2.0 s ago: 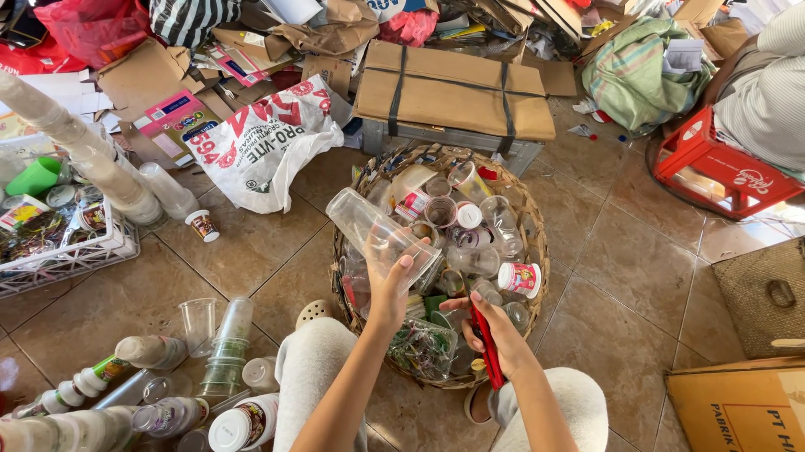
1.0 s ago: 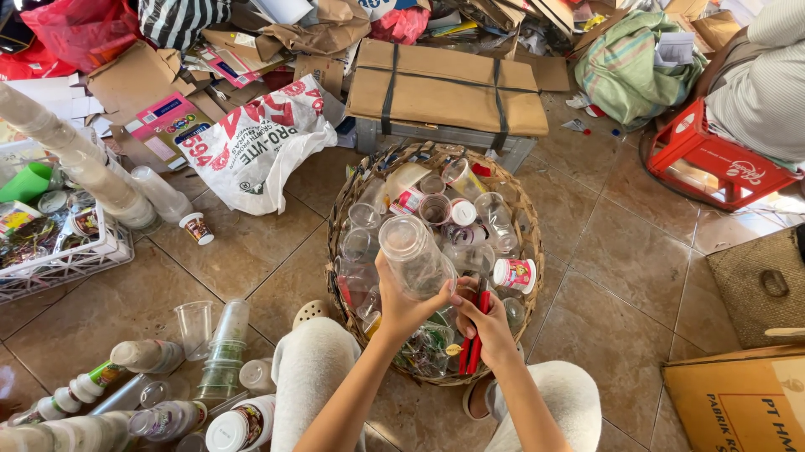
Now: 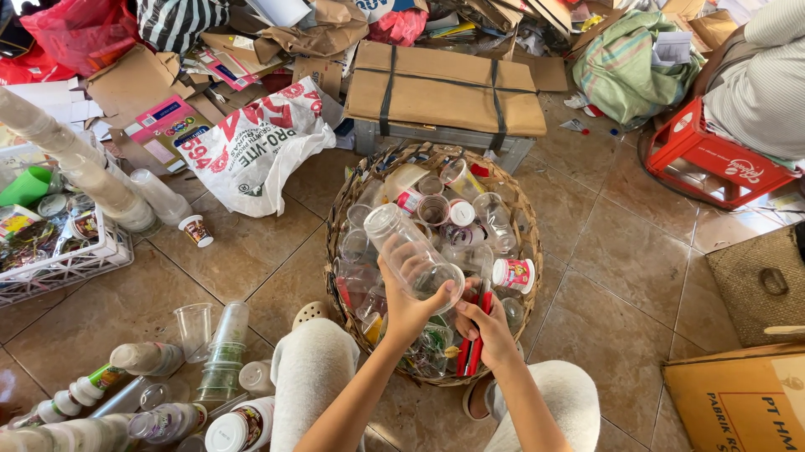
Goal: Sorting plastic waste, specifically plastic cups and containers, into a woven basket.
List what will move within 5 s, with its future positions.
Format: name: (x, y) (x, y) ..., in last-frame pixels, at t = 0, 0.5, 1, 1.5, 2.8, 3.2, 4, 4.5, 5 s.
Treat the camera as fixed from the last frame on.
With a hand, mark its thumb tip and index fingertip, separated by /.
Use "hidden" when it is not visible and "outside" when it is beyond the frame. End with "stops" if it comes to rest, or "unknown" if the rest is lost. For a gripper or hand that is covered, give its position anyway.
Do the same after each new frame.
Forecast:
tall clear plastic cup: (414, 256) (419, 253) (392, 245) (397, 245) (425, 259) (423, 256) (436, 270) (440, 273) (444, 272)
left hand: (454, 281)/(397, 236) (448, 276)/(404, 239) (422, 254)/(388, 238) (415, 251)/(393, 239) (419, 255)/(444, 257) (438, 279)/(418, 242) (464, 300)/(427, 248) (471, 304)/(432, 250) (474, 304)/(439, 249)
right hand: (458, 304)/(465, 288) (460, 304)/(469, 286) (454, 303)/(470, 289) (448, 308)/(458, 284) (459, 298)/(462, 296) (466, 296)/(465, 296) (470, 296)/(472, 305) (470, 297)/(470, 301) (467, 294)/(464, 299)

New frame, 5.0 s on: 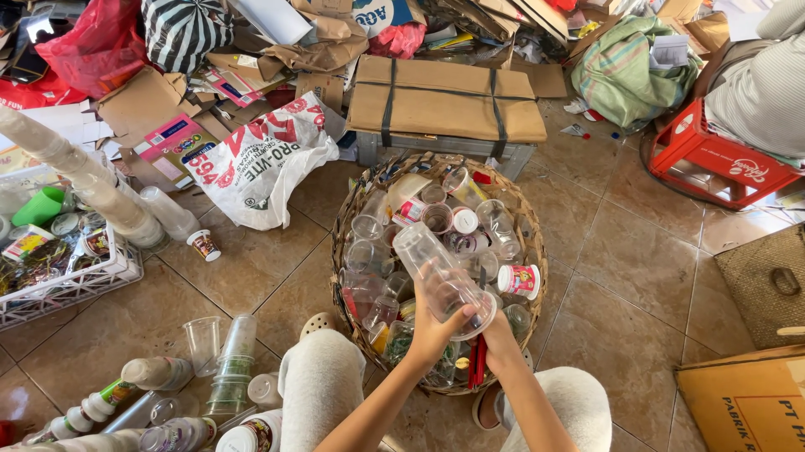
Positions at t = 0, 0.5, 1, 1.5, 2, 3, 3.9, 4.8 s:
tall clear plastic cup: (443, 280) (396, 270) (396, 264) (404, 267) (406, 268) (410, 262) (394, 254) (397, 262)
red utility knife: (478, 350) (464, 323) (455, 326) (481, 317) (464, 328) (468, 323) (450, 332) (465, 317)
left hand: (473, 312)/(437, 258) (389, 269)/(416, 259) (387, 268)/(392, 254) (410, 265)/(419, 265) (400, 258)/(426, 265) (392, 259)/(426, 257) (390, 269)/(396, 239) (395, 258)/(413, 253)
right hand: (468, 302)/(465, 307) (443, 313)/(451, 302) (439, 323)/(436, 300) (457, 308)/(451, 286) (445, 321)/(431, 306) (449, 316)/(442, 295) (429, 332)/(421, 310) (446, 311)/(439, 292)

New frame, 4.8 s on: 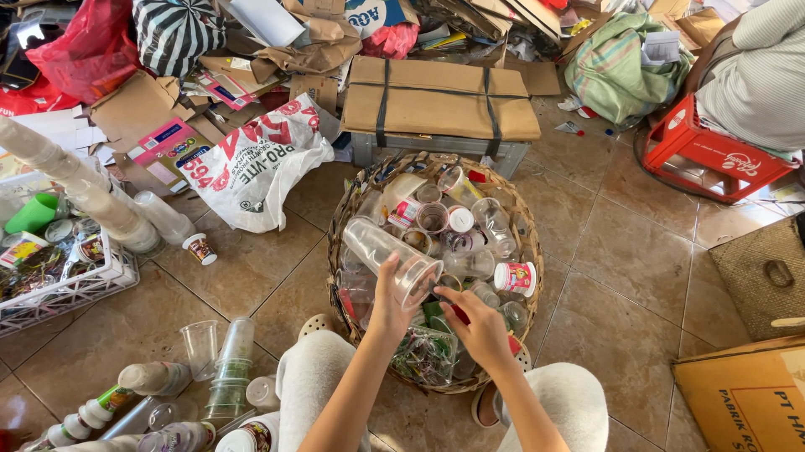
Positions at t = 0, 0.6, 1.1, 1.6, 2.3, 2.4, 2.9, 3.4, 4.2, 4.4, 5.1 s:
tall clear plastic cup: (392, 260) (404, 273) (400, 260) (396, 260) (385, 270) (385, 270) (389, 272) (385, 271) (394, 280) (396, 280) (402, 281)
red utility knife: (460, 314) (470, 312) (449, 329) (448, 330) (450, 327) (452, 327) (458, 322) (456, 321) (461, 321) stops
left hand: (389, 256)/(408, 251) (396, 255)/(418, 264) (385, 259)/(408, 252) (379, 262)/(402, 242) (358, 259)/(390, 247) (359, 259)/(390, 248) (365, 258)/(398, 251) (358, 259)/(391, 248) (359, 265)/(396, 255) (361, 264)/(398, 256) (365, 262)/(410, 257)
right hand: (442, 309)/(435, 290) (451, 301)/(443, 284) (429, 330)/(421, 308) (428, 331)/(419, 308) (429, 325)/(420, 301) (432, 323)/(421, 300) (439, 316)/(429, 295) (433, 324)/(422, 305) (436, 320)/(423, 306) (438, 316)/(428, 295) (444, 311)/(431, 295)

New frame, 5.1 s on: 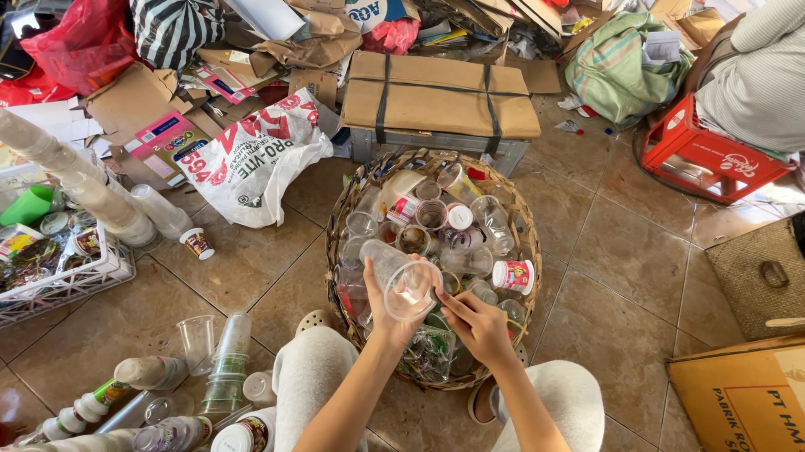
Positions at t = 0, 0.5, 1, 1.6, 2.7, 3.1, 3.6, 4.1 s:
tall clear plastic cup: (401, 279) (398, 281) (403, 279) (401, 279) (396, 269) (399, 272) (400, 276) (410, 261)
left hand: (364, 260)/(409, 256) (363, 261)/(404, 259) (371, 256)/(415, 262) (376, 251)/(411, 265) (376, 254)/(414, 253) (381, 251)/(416, 260) (384, 254)/(419, 263) (405, 260)/(423, 258)
right hand: (443, 310)/(431, 294) (445, 309)/(432, 294) (444, 315)/(430, 301) (438, 321)/(423, 309) (439, 319)/(423, 302) (445, 308)/(434, 293) stops

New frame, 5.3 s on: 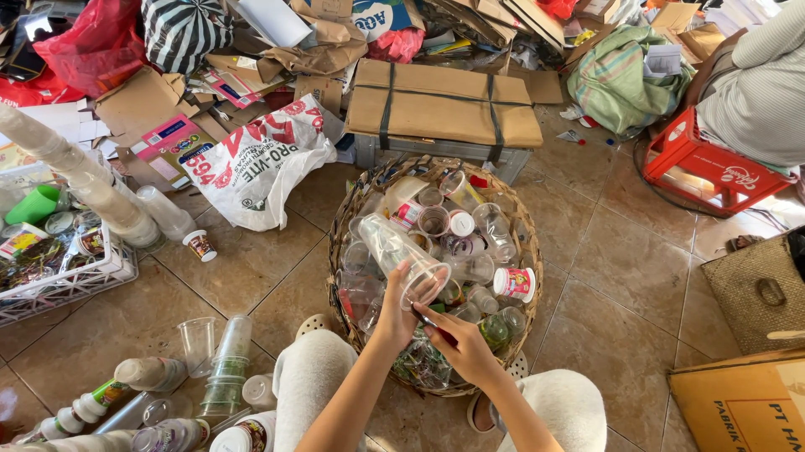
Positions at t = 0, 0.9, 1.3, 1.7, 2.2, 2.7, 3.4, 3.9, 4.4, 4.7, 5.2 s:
tall clear plastic cup: (404, 260) (408, 265) (415, 270) (412, 270) (434, 282) (437, 281) (435, 282) (429, 281) (430, 281) (430, 281) (424, 277)
red utility knife: (447, 335) (474, 315) (474, 315) (470, 319) (458, 333) (462, 332) (464, 335) (467, 330) (472, 329) (469, 332) (476, 330)
left hand: (402, 269)/(417, 258) (413, 262)/(420, 262) (423, 263)/(427, 273) (419, 267)/(425, 269) (427, 276)/(447, 278) (442, 290)/(469, 291) (441, 292)/(467, 292) (443, 296)/(456, 291) (446, 297)/(455, 285) (442, 296)/(465, 291) (443, 297)/(449, 282)
right hand: (426, 334)/(416, 306) (453, 305)/(444, 283) (455, 301)/(446, 282) (454, 310)/(448, 288) (441, 323)/(441, 303) (446, 321)/(445, 301) (444, 326)/(444, 322) (448, 318)/(448, 300) (454, 317)/(454, 303) (451, 321)/(447, 313) (457, 315)/(454, 300)

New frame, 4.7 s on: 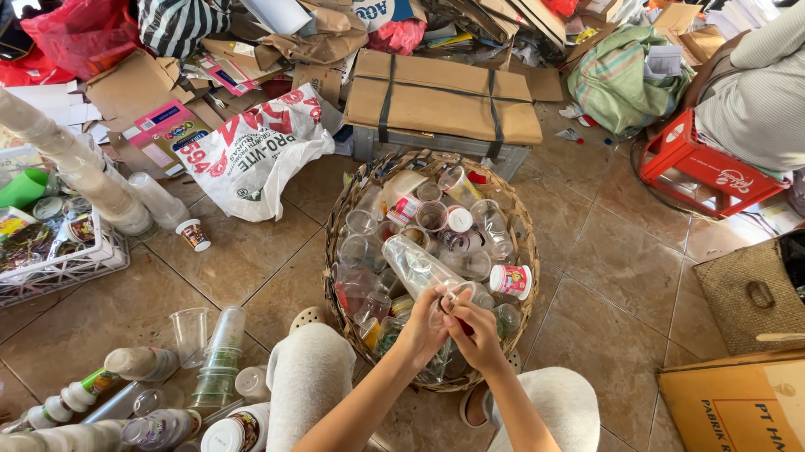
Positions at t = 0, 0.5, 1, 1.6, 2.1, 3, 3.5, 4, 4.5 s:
tall clear plastic cup: (426, 275) (420, 272) (417, 274) (416, 279) (418, 280) (411, 274) (411, 269) (383, 252) (344, 243)
red utility knife: (464, 326) (471, 325) (466, 320) (462, 317) (455, 308) (454, 307) (457, 321) (466, 328) (460, 354)
left hand: (438, 291)/(461, 286) (440, 291)/(445, 276) (440, 283)/(434, 276) (437, 292)/(434, 275) (426, 285)/(455, 281) (425, 279)/(449, 280) (429, 287)/(447, 272) (380, 255)/(403, 245) (336, 243)/(361, 232)
right hand: (447, 316)/(443, 308) (452, 310)/(450, 295) (452, 305)/(446, 289) (451, 297)/(446, 284) (439, 301)/(438, 283) (450, 295)/(445, 279) (463, 291)/(458, 273) (475, 287)/(465, 267) (438, 304)/(418, 315)

